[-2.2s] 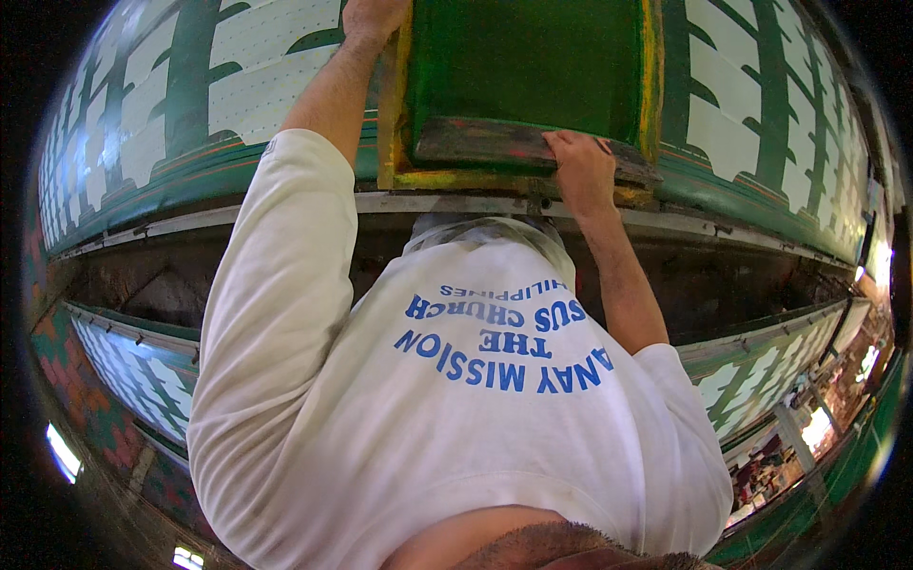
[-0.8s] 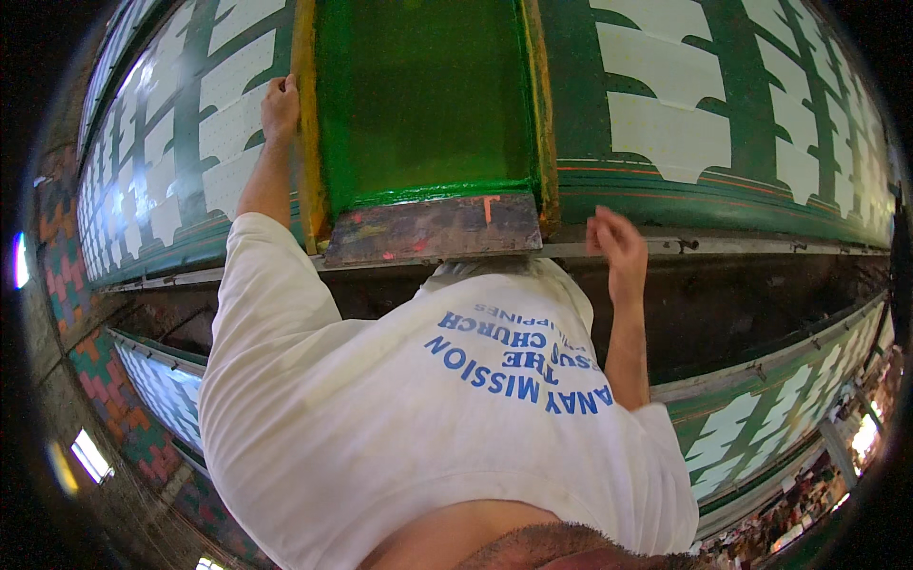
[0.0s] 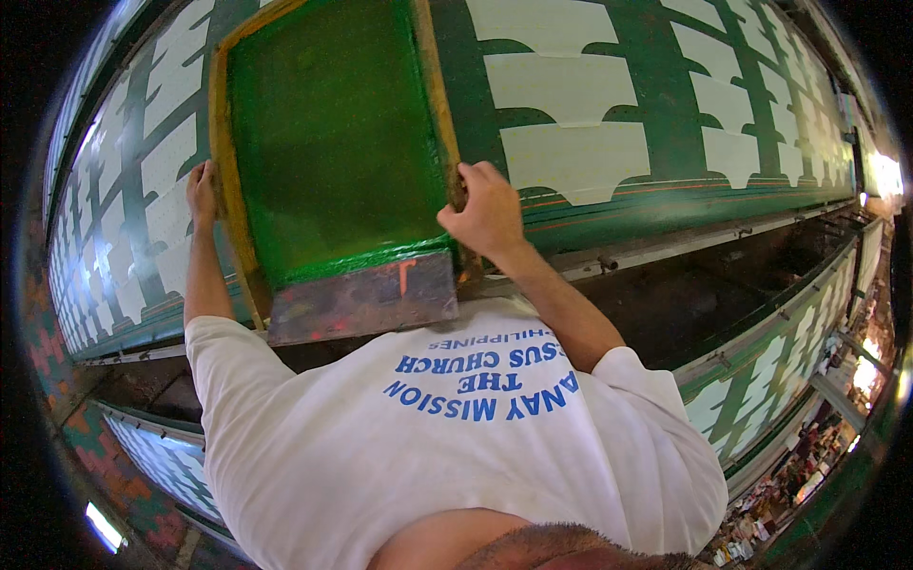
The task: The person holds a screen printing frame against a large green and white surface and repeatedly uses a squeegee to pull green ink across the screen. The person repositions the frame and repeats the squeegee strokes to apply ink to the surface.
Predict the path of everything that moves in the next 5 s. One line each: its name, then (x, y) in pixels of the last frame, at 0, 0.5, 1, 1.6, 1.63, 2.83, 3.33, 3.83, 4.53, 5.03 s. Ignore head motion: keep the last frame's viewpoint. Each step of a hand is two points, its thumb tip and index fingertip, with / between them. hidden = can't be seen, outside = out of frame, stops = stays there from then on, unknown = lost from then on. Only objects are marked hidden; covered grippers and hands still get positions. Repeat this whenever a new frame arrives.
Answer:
yellow-edged green printing screen frame: (335, 142) (531, 99) (566, 103) (553, 146) (553, 148) (545, 110) (542, 110) (544, 118) (546, 128) (540, 130)
dark paint-stained squeegee: (364, 299) (566, 249) (579, 251) (573, 247) (574, 246) (548, 80) outside outside (582, 229) (588, 239)
left hand: (210, 158)/(210, 158) (375, 77)/(357, 84) (411, 72)/(390, 78) (406, 71)/(384, 74) (404, 72)/(383, 75) (409, 78)/(413, 83) (407, 86)/(407, 97) (405, 84)/(403, 94) (413, 66)/(398, 76) (411, 74)/(394, 80)
right hand: (454, 203)/(465, 172) (643, 168)/(650, 142) (658, 177)/(664, 151) (656, 173)/(663, 151) (658, 177)/(665, 156) (567, 88)/(554, 75) outside (532, 2)/outside (600, 227)/(588, 215) (598, 252)/(588, 234)

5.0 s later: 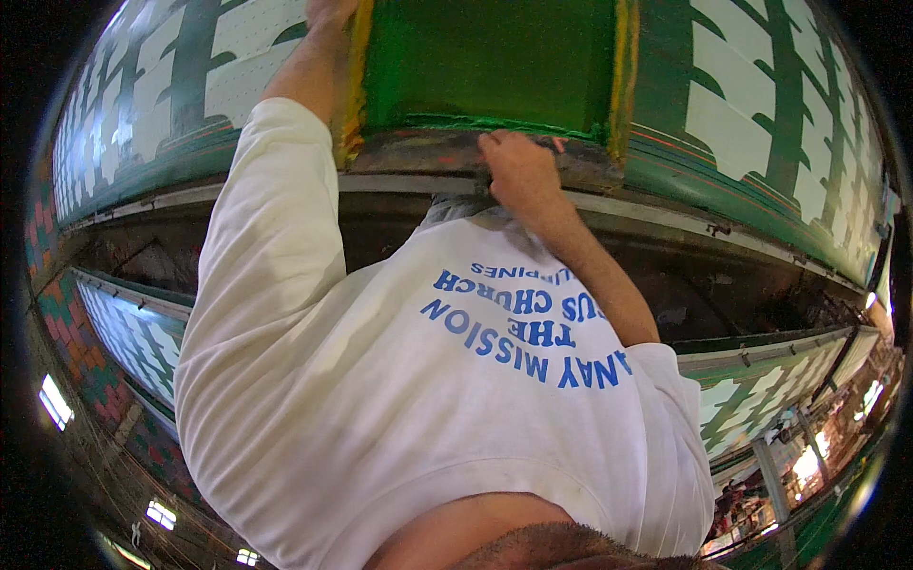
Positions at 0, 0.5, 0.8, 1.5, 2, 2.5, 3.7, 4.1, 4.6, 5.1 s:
yellow-edged green printing screen frame: (492, 43) (484, 30) (497, 21) (656, 37) (723, 87) (690, 78) (701, 97) (706, 86) (700, 80) (697, 89)
dark paint-stained squeegee: (488, 154) (467, 169) (480, 170) (643, 184) (700, 210) (715, 213) (720, 112) outside outside (722, 43)
left hand: outside outside outside outside (631, 1)/outside outside (620, 1)/outside outside/(611, 6) (626, 7)/(612, 8) outside
right hand: (498, 173)/(490, 148) (615, 120)/(631, 106) (599, 129)/(621, 106) (727, 159)/(739, 139) (755, 188)/(764, 173) (727, 237)/(725, 218) (733, 128)/(729, 110) (723, 6)/(722, 2) outside (732, 52)/(728, 44)

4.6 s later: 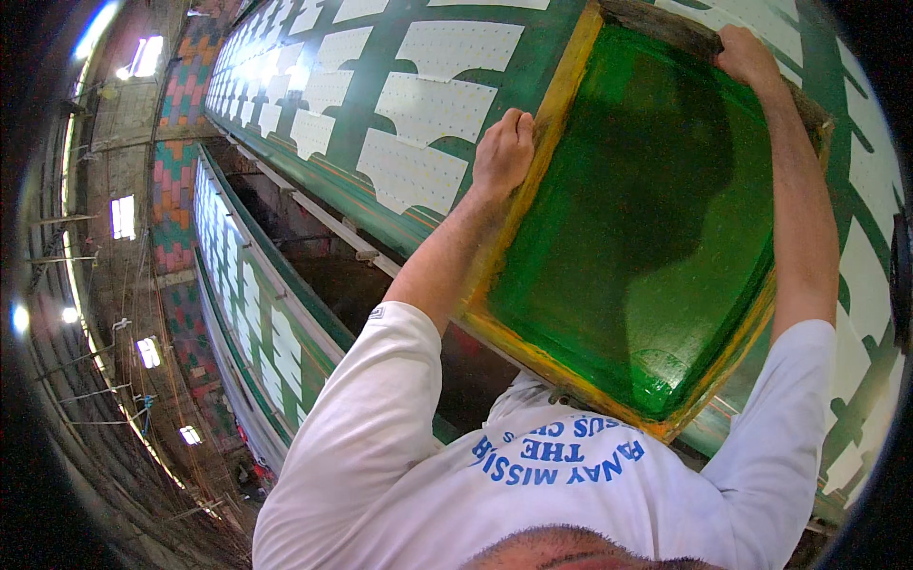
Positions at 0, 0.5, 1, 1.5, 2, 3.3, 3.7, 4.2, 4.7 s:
yellow-edged green printing screen frame: (642, 214) (646, 226) (644, 245) (641, 251) (644, 224) (814, 356) (813, 373) (794, 340) (790, 379)
dark paint-stained squeegee: (713, 47) (688, 162) (593, 346) (580, 362) (577, 346) (729, 460) (732, 465) (747, 462) (763, 453)
left hand: (526, 120)/(524, 122) (530, 106)/(527, 112) (549, 100)/(539, 101) (550, 103)/(536, 99) (536, 101)/(522, 94) (793, 262)/(774, 235) (791, 259)/(772, 236) (780, 238)/(765, 218) (805, 269)/(787, 243)
right hand: (726, 53)/(726, 43) (701, 175)/(701, 164) (611, 366)/(608, 341) (588, 385)/(593, 362) (696, 385)/(725, 370) (798, 453)/(817, 439) (799, 463)/(821, 449) (748, 484)/(758, 463) (768, 470)/(774, 454)

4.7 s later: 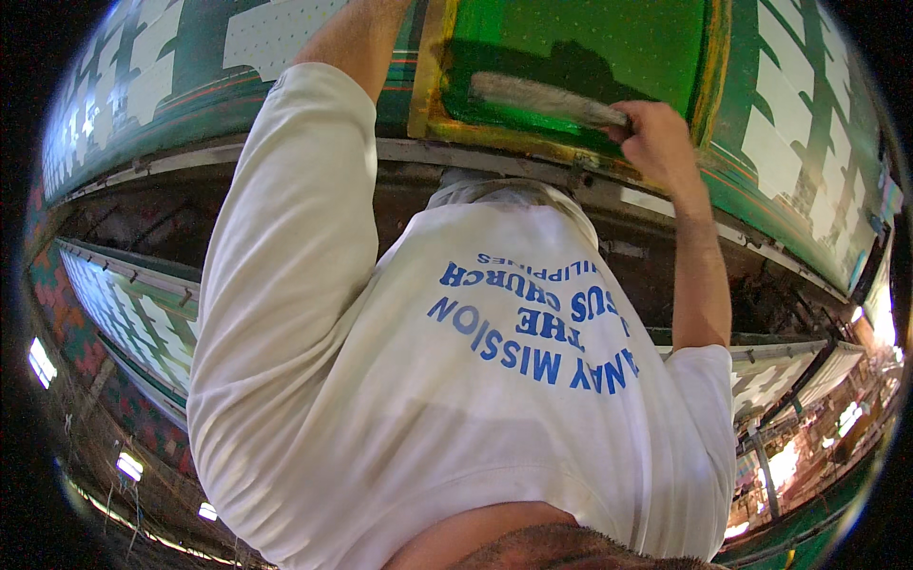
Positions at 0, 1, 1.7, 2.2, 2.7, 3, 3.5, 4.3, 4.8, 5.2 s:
yellow-edged green printing screen frame: (575, 36) outside (574, 3) outside (577, 17) (572, 20) (574, 29) (552, 13) (597, 2) (719, 53)
dark paint-stained squeegee: (588, 111) outside outside outside outside (607, 73) (587, 114) (524, 145) (550, 158) (684, 189)
right hand: (618, 132)/(609, 109) outside outside outside outside (613, 90)/(613, 76) (606, 137)/(592, 108) (688, 126)/(699, 117) (682, 139)/(698, 117) (762, 176)/(768, 161)

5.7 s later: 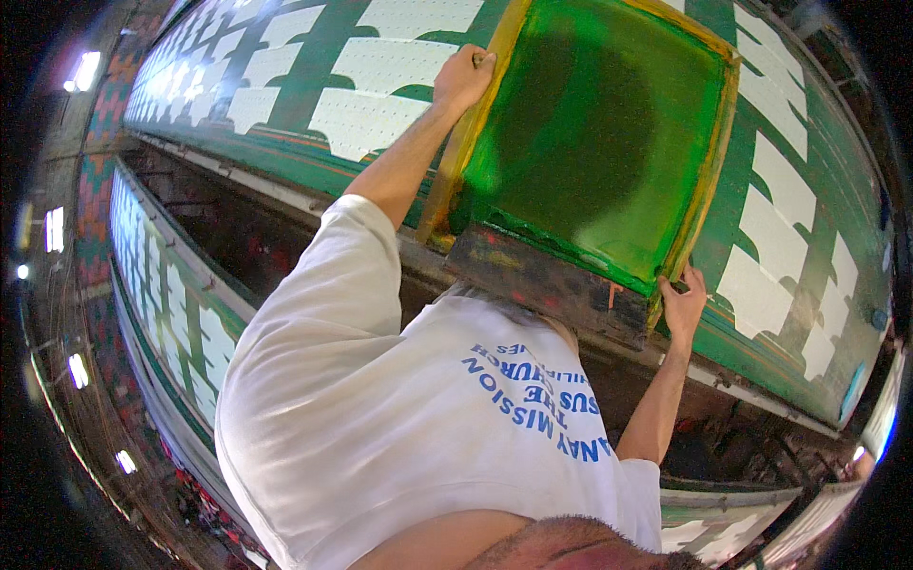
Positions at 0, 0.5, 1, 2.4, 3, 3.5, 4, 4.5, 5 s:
yellow-edged green printing screen frame: (596, 142) (586, 153) (582, 181) (588, 135) (588, 143) (590, 155) (585, 163) (599, 137) (595, 141)
dark paint-stained squeegee: (549, 285) (533, 278) (566, 249) (633, 47) (638, 33) (617, 31) (554, 171) (560, 236) (613, 122)
left hand: (494, 57)/(480, 57) (494, 60)/(482, 57) (497, 65)/(499, 58) (484, 64)/(480, 70) (481, 69)/(474, 77) (481, 64)/(474, 73) (486, 62)/(482, 63) (500, 66)/(497, 60) (487, 65)/(484, 72)
right hand: (663, 279)/(679, 257) (591, 308)/(597, 276) (588, 274)/(586, 250) (644, 60)/(640, 52) (643, 48)/(639, 33) (623, 41)/(622, 36) (561, 167)/(564, 169) (579, 250)/(570, 229) (630, 136)/(615, 118)

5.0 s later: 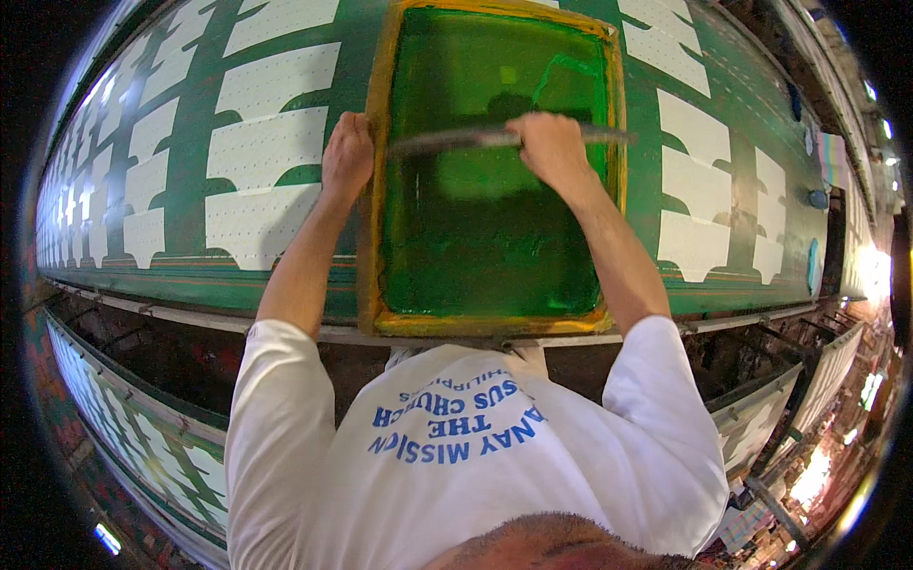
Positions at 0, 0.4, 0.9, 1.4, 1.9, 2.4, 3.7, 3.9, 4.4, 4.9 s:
yellow-edged green printing screen frame: (496, 160) (494, 161) (485, 181) (499, 195) (494, 193) (481, 180) (678, 186) (685, 200) (669, 198) (665, 223)
dark paint-stained squeegee: (511, 137) (521, 23) (524, 91) (506, 267) (498, 281) (476, 305) (664, 313) (669, 314) (676, 316) (681, 302)
left hand: (362, 118)/(361, 123) (353, 124)/(353, 132) (359, 119)/(352, 122) (370, 111)/(367, 101) (371, 102)/(357, 102) (359, 108)/(341, 104) (595, 128)/(574, 117) (613, 142)/(594, 134) (617, 142)/(596, 134) (620, 138)/(603, 132)
right hand: (532, 147)/(512, 131) (524, 33)/(521, 24) (532, 98)/(536, 96) (527, 284)/(511, 263) (520, 299)/(506, 281) (572, 287)/(584, 261) (717, 266)/(725, 247) (720, 270)/(727, 253) (718, 295)/(723, 274) (697, 307)/(690, 291)

